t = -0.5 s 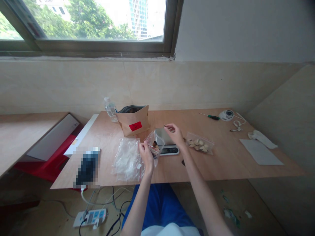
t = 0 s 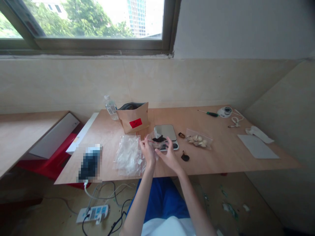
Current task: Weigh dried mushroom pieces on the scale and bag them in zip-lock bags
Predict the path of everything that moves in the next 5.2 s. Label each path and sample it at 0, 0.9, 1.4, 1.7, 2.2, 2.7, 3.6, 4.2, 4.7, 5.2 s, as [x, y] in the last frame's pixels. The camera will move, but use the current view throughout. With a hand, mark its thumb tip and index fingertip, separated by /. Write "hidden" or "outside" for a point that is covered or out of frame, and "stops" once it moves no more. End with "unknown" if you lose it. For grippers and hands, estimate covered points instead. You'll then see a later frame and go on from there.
clear zip-lock bag of dark dried mushroom pieces: [157, 141] [161, 145] [162, 149] [162, 150] [162, 151] [166, 151] stops
right hand: [157, 149]/[167, 136] [170, 149]/[166, 149] [172, 148]/[170, 143] [173, 144]/[172, 143] [175, 144]/[172, 144] [180, 142]/[175, 145] [179, 144]/[176, 143] [179, 144]/[177, 143] [178, 144]/[176, 144] [176, 145]/[174, 145]

